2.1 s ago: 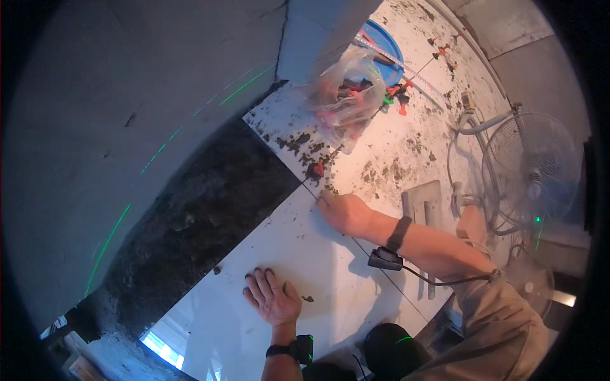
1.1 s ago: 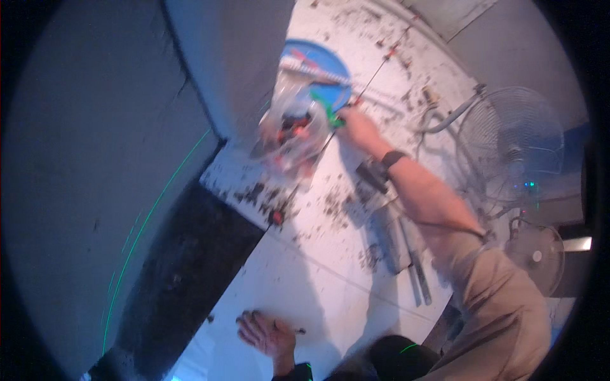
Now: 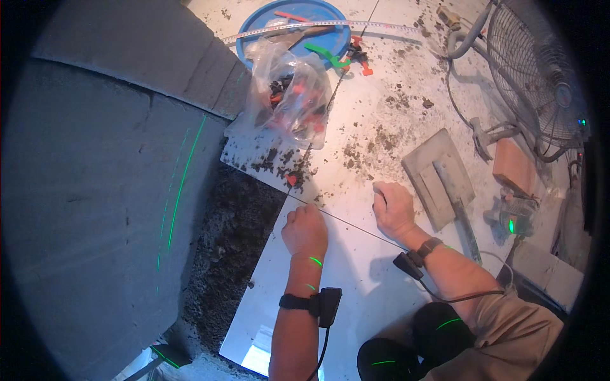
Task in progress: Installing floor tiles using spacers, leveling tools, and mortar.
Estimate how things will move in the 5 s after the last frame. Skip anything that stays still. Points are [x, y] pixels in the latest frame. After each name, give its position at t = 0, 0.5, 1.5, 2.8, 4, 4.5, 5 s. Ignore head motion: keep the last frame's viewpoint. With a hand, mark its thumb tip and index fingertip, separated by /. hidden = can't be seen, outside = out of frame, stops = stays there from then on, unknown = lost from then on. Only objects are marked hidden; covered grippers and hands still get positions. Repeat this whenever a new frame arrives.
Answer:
black and red tile leveler: hidden hidden [370, 299] [313, 212] [321, 211] stops
left hand: [313, 211]/[311, 214] [298, 206]/[297, 205] [370, 305]/[368, 290] [303, 213]/[300, 212] [317, 209]/[316, 206] [320, 213]/[318, 209] [318, 215]/[315, 211]
right hand: [379, 194]/[378, 185] [379, 195]/[378, 185] [374, 301]/[373, 285] [385, 218]/[390, 207] [385, 221]/[390, 210] [327, 213]/[320, 199] [330, 212]/[329, 203]

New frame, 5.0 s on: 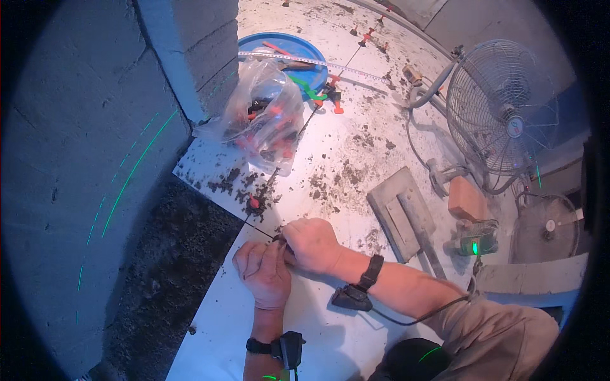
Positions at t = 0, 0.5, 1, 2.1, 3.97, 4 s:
green plastic leveler wrench: [307, 89] [307, 89] [328, 101] [284, 237] [352, 120] [351, 113]
left hand: [279, 249]/[277, 243] [280, 247]/[277, 243] [274, 252]/[262, 241] [257, 242]/[250, 231] [282, 281]/[256, 268] [287, 283]/[261, 270]
right hand: [290, 248]/[290, 237] [300, 225]/[293, 208] [336, 118]/[340, 114] [295, 237]/[307, 238] [344, 133]/[347, 134] [346, 123]/[350, 123]

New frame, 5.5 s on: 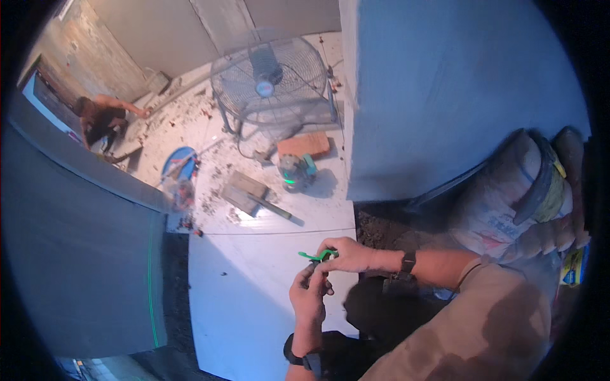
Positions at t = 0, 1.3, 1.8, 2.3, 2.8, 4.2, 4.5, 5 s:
green plastic leveler wrench: [317, 256] [376, 245] [373, 246] [369, 246] stops
black and red tile leveler: [314, 268] [319, 240] [312, 244] [321, 245] [324, 241] [332, 233] stops
left hand: [318, 268]/[318, 264] [321, 233]/[323, 232] [316, 238]/[317, 238] [321, 240]/[321, 239] [325, 234]/[326, 234] [339, 233]/[330, 217] stops
right hand: [320, 267]/[322, 255] [377, 247]/[377, 247] [344, 238]/[345, 235] [345, 230]/[343, 227] [356, 233]/[357, 232] [340, 232]/[338, 226] stops

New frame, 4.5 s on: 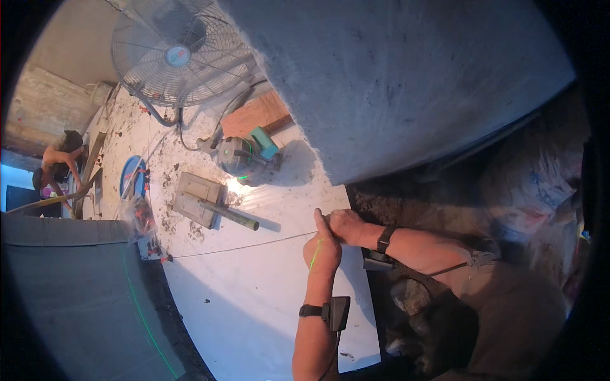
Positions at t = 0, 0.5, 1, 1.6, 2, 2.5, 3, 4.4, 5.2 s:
green plastic leveler wrench: [372, 247] [372, 247] [379, 243] [310, 241] [325, 229] [325, 226] [326, 223] [313, 210] [384, 229]
black and red tile leveler: [327, 220] [326, 221] [329, 226] [329, 226] [340, 215] hidden hidden [329, 229] [329, 229]
left hand: [331, 232]/[314, 208] [331, 228]/[313, 209] [309, 254]/[302, 248] [323, 260]/[319, 254] [324, 264]/[320, 260] [330, 225]/[330, 230] [331, 227]/[330, 230] [320, 248]/[300, 236] [292, 251]/[273, 240]
right hand: [331, 229]/[329, 221] [334, 226]/[335, 220] [389, 249]/[395, 238] [320, 222]/[321, 219] [330, 210]/[329, 207] [331, 209]/[331, 206] [339, 215]/[341, 211] [324, 203]/[333, 202] [392, 223]/[400, 225]

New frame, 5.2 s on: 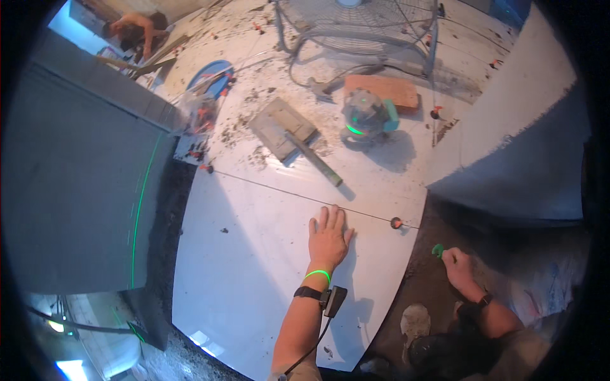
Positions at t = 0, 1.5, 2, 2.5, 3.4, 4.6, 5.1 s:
green plastic leveler wrench: [438, 251] [276, 219] [228, 104] [233, 94] [272, 297] [330, 251] [400, 232]
black and red tile leveler: hidden hidden [224, 93] [230, 89] hidden [289, 283] [290, 204]
left hand: [345, 227]/[332, 208] [272, 243]/[258, 236] [282, 249]/[267, 241] [280, 251]/[268, 244] [266, 282]/[276, 277] [289, 274]/[291, 276] [283, 205]/[283, 207]
right hand: [444, 250]/[447, 256] [292, 210]/[285, 201] [235, 100]/[229, 95] [241, 94]/[235, 89] [286, 282]/[264, 272] [338, 254]/[335, 255] [400, 236]/[397, 235]

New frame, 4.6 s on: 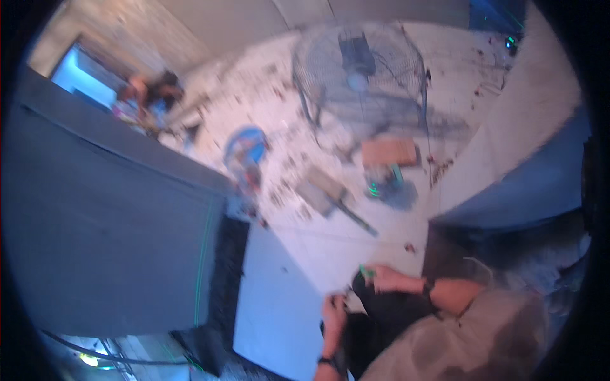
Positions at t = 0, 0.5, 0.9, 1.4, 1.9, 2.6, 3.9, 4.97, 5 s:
green plastic leveler wrench: [366, 273] [411, 254] [403, 248] [367, 238] [378, 230] [378, 230] [378, 230] [369, 234] [370, 234]
black and red tile leveler: [341, 298] [332, 245] [330, 239] stops
left hand: [340, 293]/[341, 294] [326, 245]/[327, 246] [327, 246]/[329, 241] [333, 242]/[331, 242] [331, 242]/[327, 237] [335, 244]/[329, 232] [335, 244]/[329, 228] [320, 257]/[317, 258] [320, 259]/[318, 262]
right hand: [371, 275]/[369, 276] [411, 256]/[410, 255] [404, 252]/[405, 252] [375, 242]/[379, 235] [344, 246]/[353, 231] [340, 240]/[336, 236] [333, 241]/[333, 237] [370, 232]/[376, 224] [373, 234]/[378, 225]

